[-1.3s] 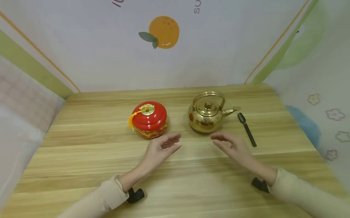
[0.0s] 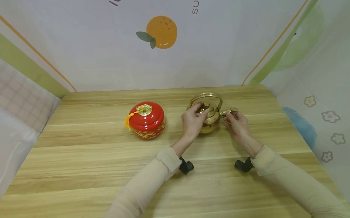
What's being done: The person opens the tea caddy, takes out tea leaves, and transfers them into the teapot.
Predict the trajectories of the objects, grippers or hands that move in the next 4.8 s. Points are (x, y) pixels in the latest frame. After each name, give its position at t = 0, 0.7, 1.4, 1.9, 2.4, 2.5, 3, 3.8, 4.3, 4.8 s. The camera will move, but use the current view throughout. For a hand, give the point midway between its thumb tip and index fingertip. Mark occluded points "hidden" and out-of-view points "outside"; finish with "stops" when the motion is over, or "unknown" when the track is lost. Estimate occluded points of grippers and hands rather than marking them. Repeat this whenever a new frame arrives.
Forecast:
gold teapot lid: (206, 110) (208, 109) (208, 109) (207, 114) (204, 129) (202, 133) (194, 145) (194, 153) stops
left hand: (203, 105) (205, 102) (205, 101) (205, 106) (202, 125) (201, 129) (194, 143) (193, 151) stops

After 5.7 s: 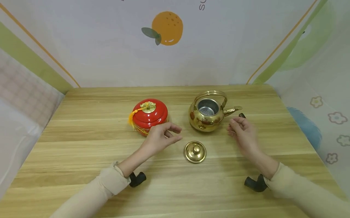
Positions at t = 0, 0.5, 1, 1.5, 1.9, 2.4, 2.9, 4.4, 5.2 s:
red tea caddy lid with yellow tassel: (149, 111) (149, 111) (149, 111) (149, 111) (149, 111) (149, 111) (148, 111) (108, 129) (114, 136)
left hand: (178, 135) (147, 110) (142, 104) (146, 104) (147, 105) (147, 106) (147, 105) (104, 125) (110, 134)
right hand: (228, 120) (180, 118) (162, 113) (158, 112) stops

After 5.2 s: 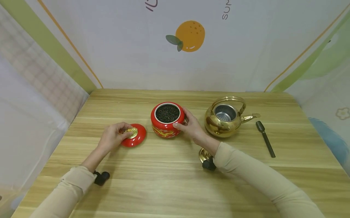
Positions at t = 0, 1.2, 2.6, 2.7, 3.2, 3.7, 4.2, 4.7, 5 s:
dark wooden tea scoop: (266, 139) (266, 139) (266, 139) (266, 139) (266, 138) (273, 133) (267, 103) (201, 110) (190, 112)
left hand: (129, 132) (130, 131) (158, 114) stops
right hand: (175, 115) (176, 115) (265, 139) (267, 142) (269, 150) (277, 143) (269, 118) (210, 114) (195, 112)

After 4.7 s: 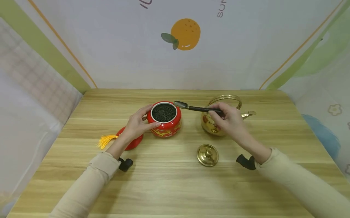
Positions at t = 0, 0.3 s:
dark wooden tea scoop: (198, 109) (186, 111)
right hand: (207, 112) (192, 111)

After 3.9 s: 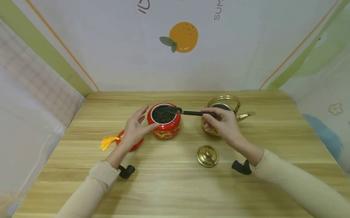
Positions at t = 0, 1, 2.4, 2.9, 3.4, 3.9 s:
dark wooden tea scoop: (191, 113) (247, 118) (240, 112) (241, 111) (245, 111) (236, 114)
left hand: (151, 114) (195, 118) (210, 114) (210, 114) (210, 114) (197, 117)
right hand: (200, 114) (254, 121) (247, 111) (246, 108) (252, 109) (245, 113)

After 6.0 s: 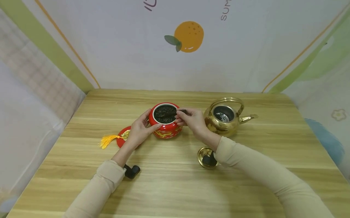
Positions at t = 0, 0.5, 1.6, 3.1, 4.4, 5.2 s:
dark wooden tea scoop: (175, 114) (174, 114) (179, 114) (222, 120) (252, 115) (249, 114)
left hand: (153, 116) (153, 116) (152, 116) (172, 112) (210, 117) unknown
right hand: (175, 112) (174, 112) (186, 112) (233, 120) (263, 116) (259, 114)

